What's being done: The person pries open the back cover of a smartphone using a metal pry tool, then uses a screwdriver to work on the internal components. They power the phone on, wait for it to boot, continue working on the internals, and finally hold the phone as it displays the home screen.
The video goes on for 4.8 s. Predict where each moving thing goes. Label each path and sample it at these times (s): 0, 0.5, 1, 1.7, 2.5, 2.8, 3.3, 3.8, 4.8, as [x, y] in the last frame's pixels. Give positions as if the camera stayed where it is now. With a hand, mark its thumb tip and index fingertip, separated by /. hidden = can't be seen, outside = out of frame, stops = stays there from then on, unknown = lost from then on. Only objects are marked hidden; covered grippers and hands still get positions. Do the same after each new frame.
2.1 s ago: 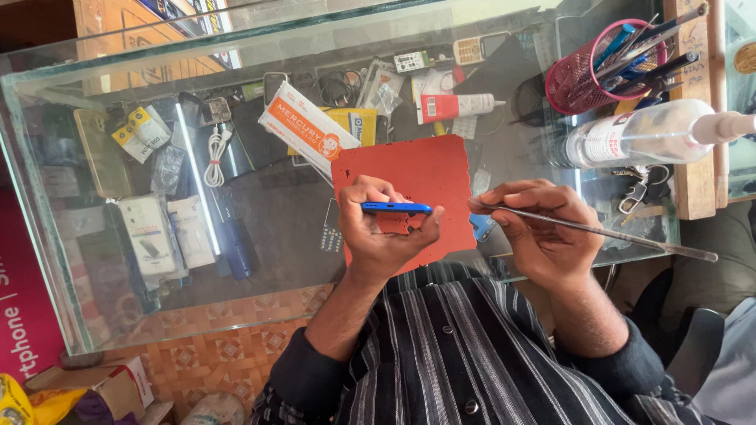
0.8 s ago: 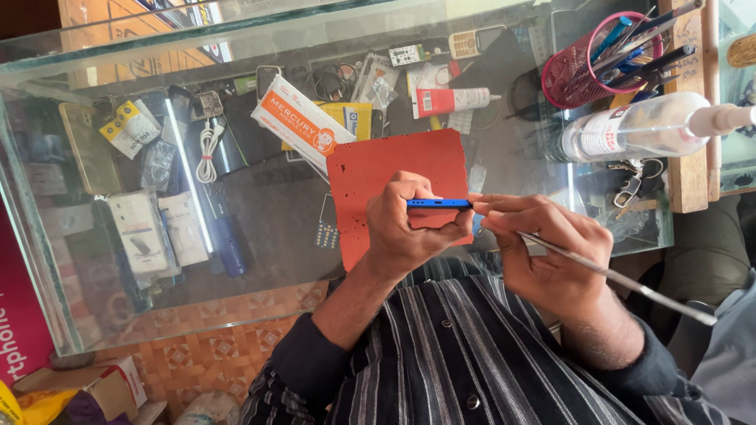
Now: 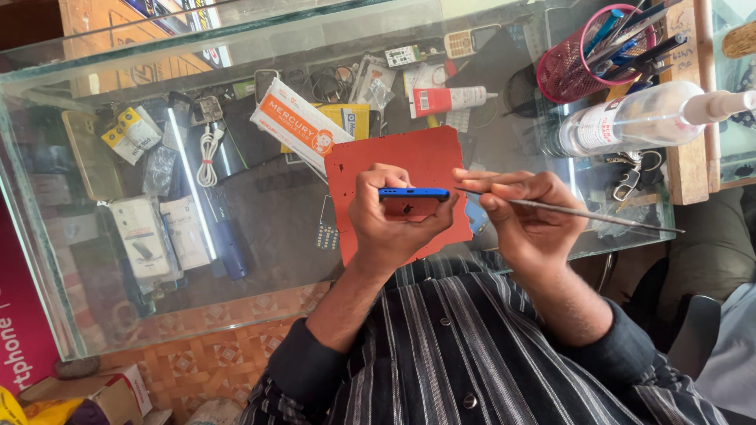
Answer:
smartphone: [413, 195] [408, 196] [416, 201] [410, 206] [434, 201] [445, 209] [435, 198] [388, 200] [378, 197]
blue phone back cover: [413, 192] [408, 194] [416, 198] [410, 204] [434, 198] [445, 207] [435, 194] [390, 189] [376, 189]
metal pry tool: [569, 211] [564, 231] [533, 290] [576, 230] [526, 311] [613, 237] [520, 311] [530, 225] [483, 199]
left hand: [454, 197]/[398, 184] [451, 200]/[394, 188] [456, 209]/[400, 195] [453, 209]/[395, 195] [472, 210]/[418, 191] [479, 212]/[427, 197] [471, 209]/[418, 189] [374, 179]/[343, 174] [411, 188]/[358, 184]
right hand: [488, 195]/[503, 194] [470, 205]/[489, 209] [465, 208]/[481, 222] [474, 220]/[488, 216] [486, 219]/[477, 220] [514, 223]/[501, 216] [478, 215]/[475, 217] [450, 206]/[459, 203] [436, 193]/[451, 194]

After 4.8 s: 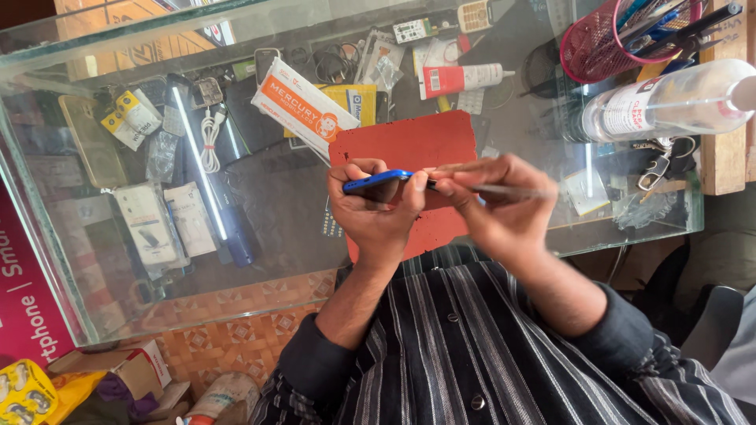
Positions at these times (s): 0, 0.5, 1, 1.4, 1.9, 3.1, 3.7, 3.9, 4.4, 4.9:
smartphone: [385, 185] [405, 208] [425, 217] [433, 216] [445, 212] [438, 198] [434, 191] stops
blue phone back cover: [383, 177] [405, 207] [425, 216] [433, 215] [445, 209] [440, 194] [441, 187] stops
metal pry tool: [496, 189] [601, 257] [610, 265] [617, 268] [624, 246] [562, 298] [491, 303] [489, 298] [497, 292] [561, 263]
left hand: [420, 175]/[364, 172] [455, 209]/[392, 193] [470, 223]/[410, 202] [479, 224]/[417, 201] [492, 215]/[428, 196] [477, 204]/[431, 161] [468, 197]/[438, 153] [454, 181]/[437, 147] [453, 184]/[440, 146] [458, 211]/[420, 164]
right hand: [446, 182]/[462, 183] [490, 225]/[511, 223] [494, 231]/[516, 231] [500, 228]/[519, 231] [510, 217]/[532, 226] [471, 224]/[497, 232] [454, 216]/[468, 224] [449, 208]/[465, 218] [448, 200]/[466, 213] [476, 195]/[496, 206]

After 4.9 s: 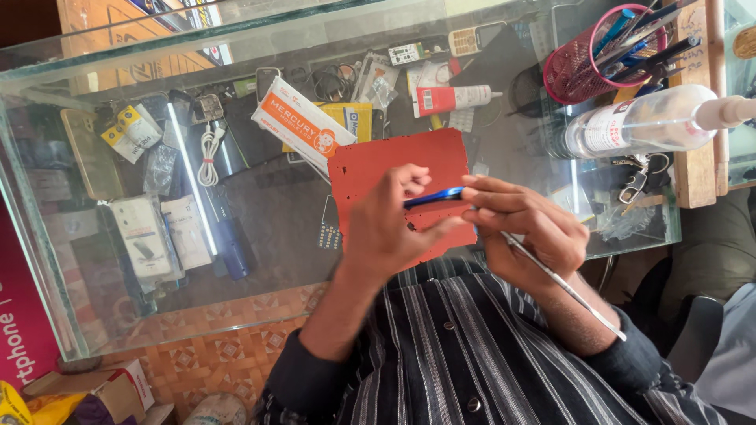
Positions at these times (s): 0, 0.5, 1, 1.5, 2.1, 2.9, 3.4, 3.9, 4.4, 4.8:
smartphone: [430, 198] [387, 183] [378, 189] [379, 191] [383, 193] [402, 194] [398, 190] [403, 194] [398, 205] [411, 211]
blue phone back cover: [432, 196] [387, 164] [378, 183] [379, 185] [383, 187] [399, 188] [397, 183] [401, 187] [398, 204] [411, 210]
metal pry tool: [549, 272] [482, 253] [516, 221] [531, 227] [501, 214] [524, 247] [495, 271] [528, 243] [571, 286] [587, 249]
left hand: [451, 224]/[414, 178] [347, 185]/[326, 170] [361, 177]/[319, 167] [362, 177]/[323, 167] [381, 187]/[332, 169] [431, 201]/[374, 167] [448, 213]/[384, 175] [452, 206]/[381, 172] [431, 205]/[378, 188] [441, 212]/[390, 192]
right hand: [468, 207]/[488, 217] [452, 196]/[463, 202] [473, 200]/[478, 195] [465, 207]/[478, 210] [457, 204]/[469, 204] [445, 213]/[470, 215] [430, 211]/[455, 219] [440, 202]/[464, 213] [472, 235]/[489, 230] [486, 223]/[499, 228]

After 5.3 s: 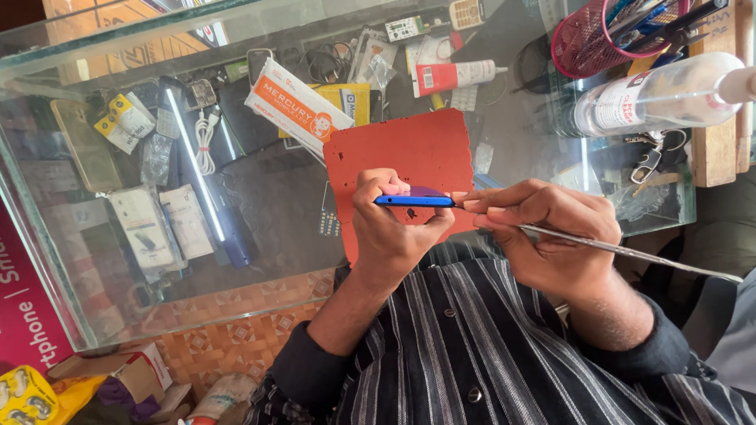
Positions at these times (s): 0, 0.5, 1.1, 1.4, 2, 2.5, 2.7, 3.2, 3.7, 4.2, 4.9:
smartphone: [415, 201] [415, 198] [420, 199] [419, 196] [421, 202] [424, 203] [417, 200] [413, 192] [391, 187] [387, 179] [380, 173]
blue phone back cover: [415, 199] [415, 196] [420, 198] [420, 193] [421, 200] [424, 201] [417, 197] [413, 187] [392, 177] [393, 159] [421, 124]
metal pry tool: [600, 244] [586, 276] [581, 249] [594, 239] [603, 253] [566, 203] [593, 271] [547, 274] [474, 232] [477, 205] [493, 189]
left hand: [446, 198]/[394, 184] [446, 192]/[395, 182] [450, 196]/[397, 183] [450, 194]/[397, 180] [454, 199]/[401, 189] [453, 195]/[403, 189] [449, 192]/[399, 186] [452, 194]/[390, 177] [387, 184]/[350, 115] [378, 180]/[339, 108] [340, 166]/[336, 115]
right hand: [481, 213]/[501, 220] [479, 214]/[489, 223] [474, 195]/[494, 202] [489, 207]/[504, 211] [484, 215]/[503, 219] [488, 203]/[493, 205] [483, 206]/[484, 216] [459, 197]/[474, 204] [425, 230]/[429, 183] [438, 188]/[433, 170] [481, 173]/[474, 156]

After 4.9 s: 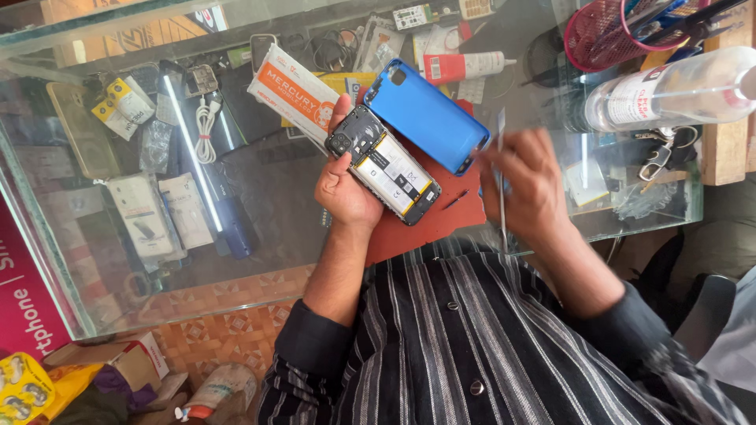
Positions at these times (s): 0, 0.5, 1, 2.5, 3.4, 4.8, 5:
smartphone: [384, 165] [385, 163] [390, 167] [414, 185] [418, 181] stops
blue phone back cover: [426, 117] [426, 117] [429, 114] [531, 106] stops
metal pry tool: [501, 183] [493, 221] [476, 150] [511, 164] [511, 164] hidden hidden
left hand: [344, 157]/[340, 105] [346, 154]/[347, 99] [354, 152]/[361, 100] [406, 216]/[366, 155] [417, 151]/[411, 143] [425, 145]/[419, 142] [427, 141]/[421, 139]
right hand: [487, 166]/[480, 150] [473, 209]/[465, 199] [438, 167]/[463, 110] [513, 169]/[511, 130] [443, 187]/[439, 178] [443, 175]/[448, 175] [443, 174]/[448, 176]

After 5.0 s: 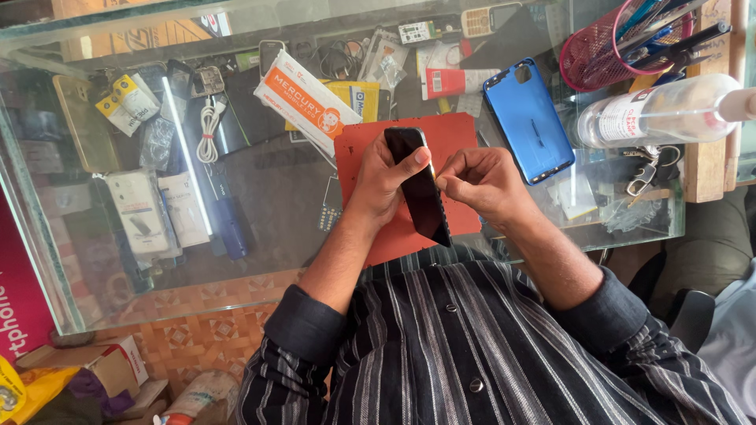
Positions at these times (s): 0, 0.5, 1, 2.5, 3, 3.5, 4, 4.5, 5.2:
left hand: [426, 150]/[420, 148] [424, 148]/[419, 143] [426, 150]/[419, 143] [427, 151]/[421, 144] [428, 150]/[420, 143] [431, 152]/[423, 141] [433, 161]/[420, 137] stops

